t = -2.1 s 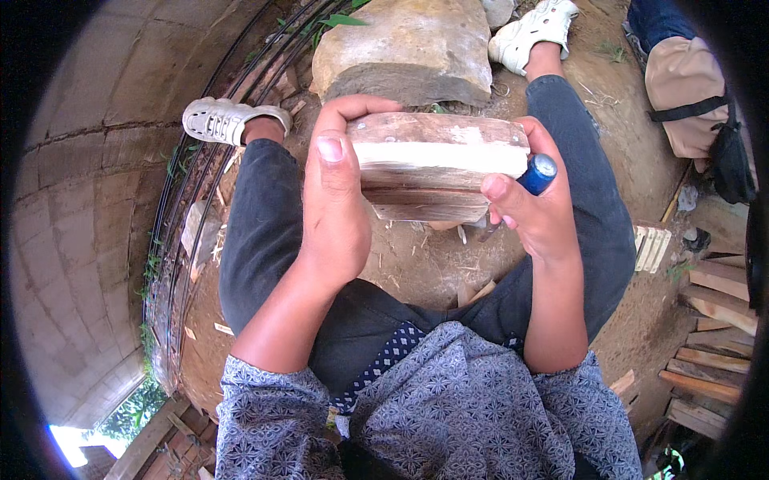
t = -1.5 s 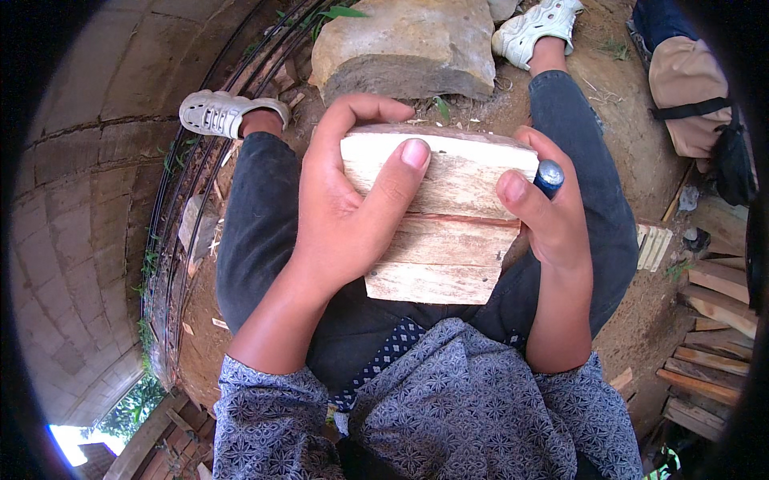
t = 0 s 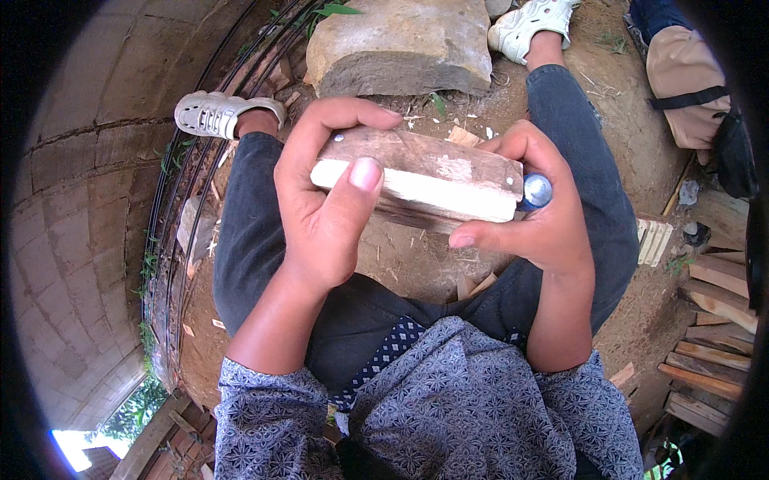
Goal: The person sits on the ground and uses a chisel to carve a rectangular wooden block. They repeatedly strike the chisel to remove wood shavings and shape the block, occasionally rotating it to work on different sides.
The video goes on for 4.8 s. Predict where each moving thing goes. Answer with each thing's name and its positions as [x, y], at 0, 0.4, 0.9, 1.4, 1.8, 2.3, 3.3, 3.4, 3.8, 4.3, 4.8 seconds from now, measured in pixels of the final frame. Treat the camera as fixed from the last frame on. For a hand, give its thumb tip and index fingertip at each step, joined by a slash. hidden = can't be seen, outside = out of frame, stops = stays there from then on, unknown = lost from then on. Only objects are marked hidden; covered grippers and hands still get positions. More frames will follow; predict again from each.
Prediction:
pale wooden block: [418, 180] [439, 134] [417, 158] [425, 159] [439, 184] [447, 188] [451, 190] stops
blue-handled chisel: [530, 197] [493, 189] [518, 174] [506, 178] [528, 189] [558, 194] [548, 195] [541, 191] [550, 195] [541, 190] [545, 190]
left hand: [374, 160]/[383, 116] [453, 172]/[365, 91] [407, 202]/[395, 124] [424, 196]/[408, 129] [425, 210]/[434, 161] [429, 214]/[428, 172] [434, 215]/[433, 173] stops
right hand: [449, 238]/[494, 178] [486, 120]/[489, 134] [557, 128]/[536, 131] [553, 151]/[531, 170] [608, 189]/[572, 204] [593, 166]/[575, 198] [568, 176]/[568, 201] [560, 172]/[558, 199] [593, 185]/[591, 213] [574, 172]/[570, 200] [578, 165]/[576, 192]

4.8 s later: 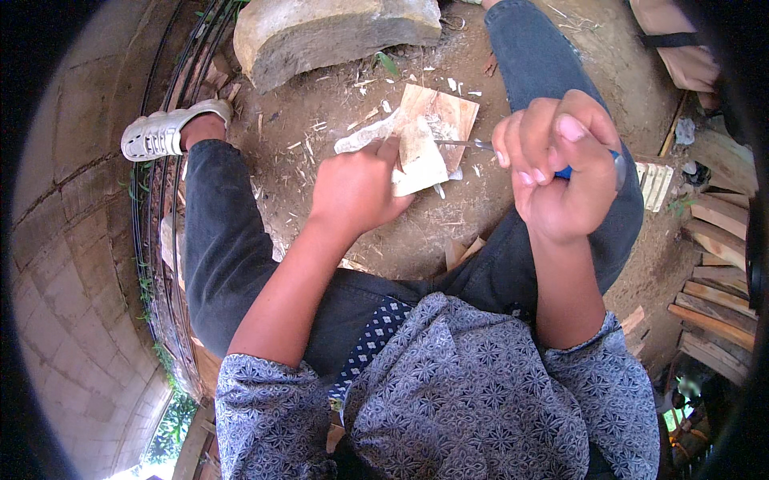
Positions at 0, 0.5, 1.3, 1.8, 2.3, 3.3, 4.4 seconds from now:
pale wooden block: [418, 157] [414, 157] [414, 156] [416, 157] [415, 157] [402, 155] [394, 148]
blue-handled chisel: [517, 154] [506, 143] [512, 145] [483, 125] [500, 133] [494, 116] [495, 102]
left hand: [406, 191]/[396, 139] [401, 190]/[394, 140] [400, 189]/[392, 140] [402, 189]/[387, 143] [402, 190]/[392, 140] [386, 183]/[385, 136] [385, 175]/[374, 138]
right hand: [558, 117]/[559, 152] [535, 115]/[537, 148] [546, 117]/[545, 146] [494, 97]/[496, 128] [534, 100]/[532, 133] [511, 74]/[505, 109] [516, 53]/[509, 81]

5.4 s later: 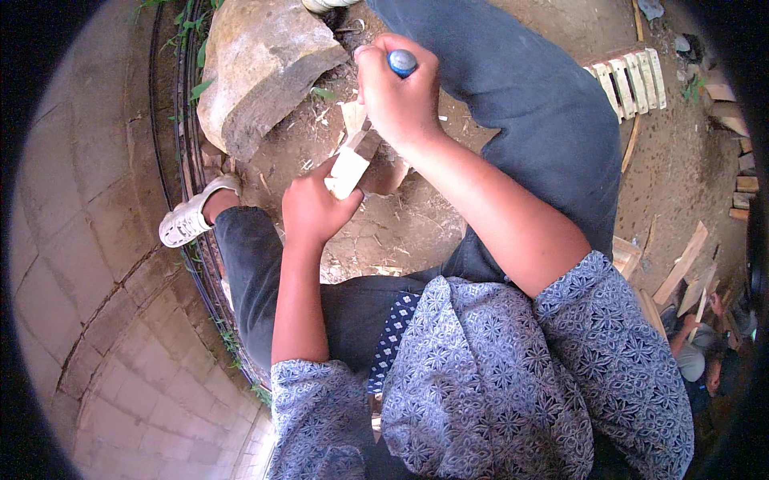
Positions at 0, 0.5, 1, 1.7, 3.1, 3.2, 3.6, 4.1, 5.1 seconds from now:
pale wooden block: [352, 163] [352, 160] [351, 159] [354, 160] [372, 170] [377, 172] stops
blue-handled chisel: [377, 98] [384, 98] [382, 109] [380, 100] [392, 96] [393, 97] [384, 101] [389, 104] [385, 109]
left hand: [355, 192]/[337, 160] [354, 190]/[337, 158] [356, 189]/[337, 161] [357, 190]/[337, 166] [374, 198]/[353, 162] [376, 198]/[355, 162] [380, 199]/[356, 160] stops
right hand: [360, 54]/[370, 79] [372, 50]/[382, 76] [370, 57]/[378, 86] [360, 45]/[368, 70] [379, 34]/[404, 67] [376, 36]/[400, 70] [351, 65]/[372, 95] [374, 45]/[400, 82] [363, 70]/[384, 96]

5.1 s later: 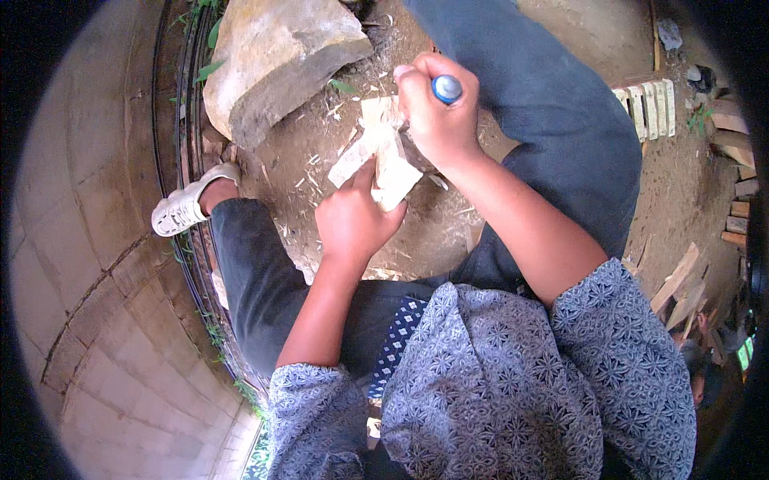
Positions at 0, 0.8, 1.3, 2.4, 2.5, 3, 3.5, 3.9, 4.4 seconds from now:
pale wooden block: [394, 169] [390, 169] [393, 168] [383, 168] [386, 164] [382, 165] [324, 193] [221, 310] [237, 301]
blue-handled chisel: [417, 113] [432, 106] [424, 109] [418, 115] [421, 105] [418, 107] [440, 95] [432, 127] [414, 215]
left hand: [396, 203]/[369, 162] [393, 200]/[368, 160] [395, 200]/[368, 162] [386, 196]/[364, 162] [386, 196]/[364, 163] [386, 192]/[362, 162] [342, 231]/[309, 187] [245, 317]/[227, 316] [262, 320]/[260, 314]
right hand: [400, 69]/[417, 99] [420, 53]/[429, 84] [406, 58]/[418, 88] [403, 59]/[411, 87] [405, 49]/[412, 75] [401, 47]/[412, 74] [448, 33]/[438, 56] [420, 127]/[421, 121] [395, 241]/[384, 204]

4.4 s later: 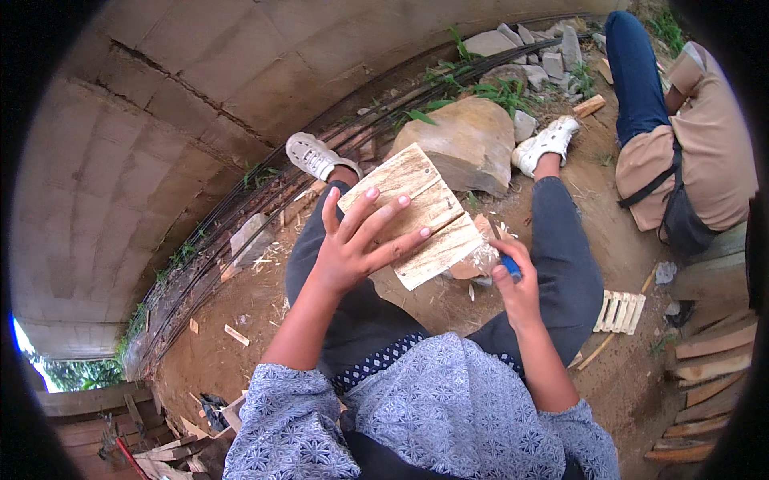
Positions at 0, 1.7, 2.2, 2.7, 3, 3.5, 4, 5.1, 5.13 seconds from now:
pale wooden block: [412, 216] [485, 238] [486, 236] [486, 231] [496, 218] [448, 209] [444, 248] [462, 250] [463, 250]
blue-handled chisel: [505, 259] [525, 243] hidden hidden hidden [516, 243] [496, 227] [513, 238] [511, 238]
left hand: [397, 240]/[424, 231] [416, 182]/[424, 123] unknown
right hand: [491, 263]/[492, 249] [505, 233]/[498, 233] [506, 235]/[502, 231] [514, 231]/[506, 228] [522, 225]/[507, 221] [526, 229]/[515, 229] [501, 236]/[494, 235] [542, 231]/[534, 234] [540, 232]/[532, 235]

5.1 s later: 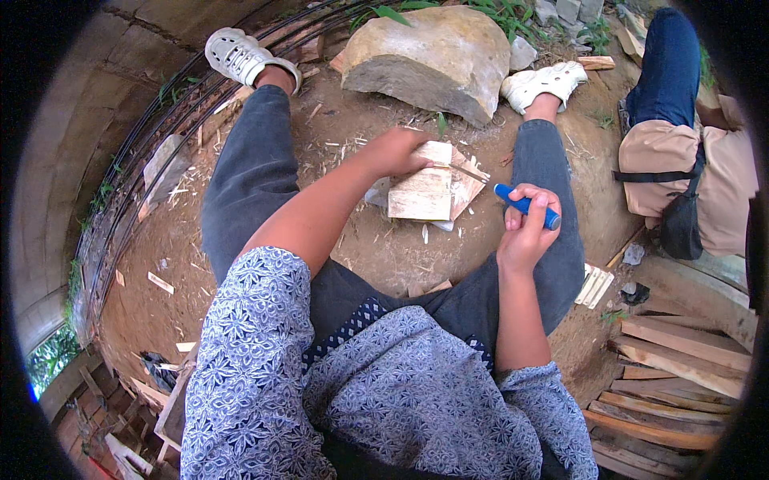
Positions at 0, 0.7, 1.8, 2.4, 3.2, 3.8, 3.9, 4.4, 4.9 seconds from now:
blue-handled chisel: [501, 190] [496, 186] [498, 187] [517, 204] [500, 164] [495, 165] [495, 169] [496, 169] [509, 168]
left hand: [427, 166]/[430, 140] [418, 187]/[397, 127] [410, 170]/[393, 148] [425, 159]/[408, 146] [427, 162]/[400, 163] [430, 167]/[403, 165] [431, 166]/[404, 165] [424, 162]/[398, 156] [425, 225]/[408, 159]
right hand: [542, 192]/[528, 192] [534, 174]/[522, 181] [532, 174]/[528, 174] [593, 193]/[560, 183] [560, 118]/[537, 133] [535, 119]/[520, 131] [531, 125]/[517, 136] [546, 122]/[527, 134] [570, 131]/[550, 137]

